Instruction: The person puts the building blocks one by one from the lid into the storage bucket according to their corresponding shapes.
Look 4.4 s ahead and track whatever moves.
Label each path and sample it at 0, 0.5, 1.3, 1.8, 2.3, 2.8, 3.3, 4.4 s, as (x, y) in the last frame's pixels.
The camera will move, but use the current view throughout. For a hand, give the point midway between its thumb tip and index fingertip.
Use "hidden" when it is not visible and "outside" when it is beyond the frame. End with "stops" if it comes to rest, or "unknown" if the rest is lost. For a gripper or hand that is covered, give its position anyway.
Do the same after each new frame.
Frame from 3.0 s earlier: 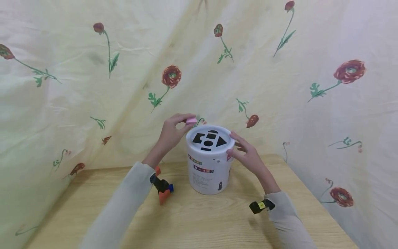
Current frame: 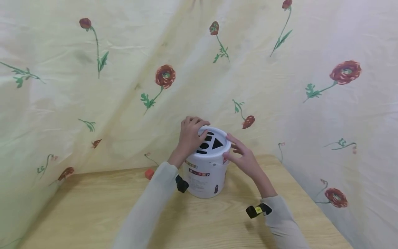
orange-red cube block: (149, 174) (149, 174) (149, 174) (149, 174) (149, 173) (149, 175) (149, 175) (146, 163)
left hand: (216, 127) (197, 136) (164, 161) (156, 172) (157, 173) (156, 176) (157, 176) (155, 165)

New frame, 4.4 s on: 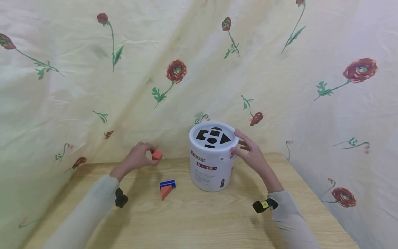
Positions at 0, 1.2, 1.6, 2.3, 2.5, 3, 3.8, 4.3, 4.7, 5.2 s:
orange-red cube block: (157, 156) (212, 126) (215, 127) (215, 128) (215, 129) (215, 129) hidden hidden hidden hidden
left hand: (164, 158) (219, 128) (221, 128) (222, 129) (222, 129) (222, 130) (222, 131) (220, 129) (216, 129) (191, 134)

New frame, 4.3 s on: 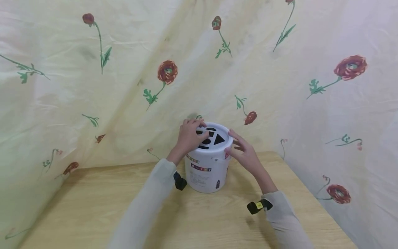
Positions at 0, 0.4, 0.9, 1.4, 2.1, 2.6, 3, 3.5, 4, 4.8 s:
blue cylinder block: (163, 187) (163, 187) (163, 187) (163, 187) (163, 187) (163, 181) (163, 180) (162, 180) (161, 181) (161, 166)
left hand: (214, 129) (209, 130) (185, 135) (173, 169) (168, 183) (169, 182) (171, 182) (170, 183) (168, 183) (168, 168)

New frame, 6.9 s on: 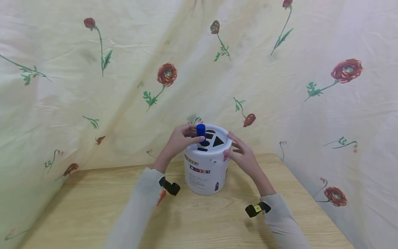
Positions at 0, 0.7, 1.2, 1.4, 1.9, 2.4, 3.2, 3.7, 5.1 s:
left hand: (209, 134) (211, 136) (212, 136) (213, 136) (212, 134) (212, 134) (208, 135) (187, 141) (167, 193)

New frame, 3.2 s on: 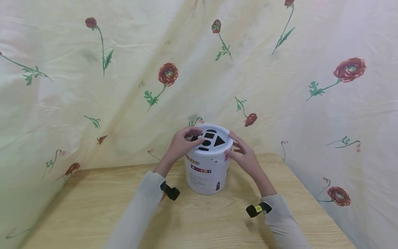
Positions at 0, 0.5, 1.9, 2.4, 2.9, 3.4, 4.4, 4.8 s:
orange-red triangular block: (164, 196) (164, 196) (161, 196) (161, 195) (162, 195) (161, 193) (162, 170) (163, 154)
left hand: (209, 135) (189, 141) (168, 192) (168, 193) (169, 196) (168, 195) (170, 172) (172, 156)

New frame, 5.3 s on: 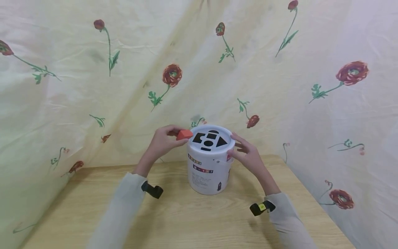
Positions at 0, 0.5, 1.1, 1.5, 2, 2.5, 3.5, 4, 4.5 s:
orange-red triangular block: (184, 135) (209, 134) (218, 137) (218, 138) (218, 138) hidden hidden hidden hidden
left hand: (193, 135) (218, 134) (228, 137) (228, 139) (229, 140) (226, 141) (224, 140) (204, 140) (183, 149)

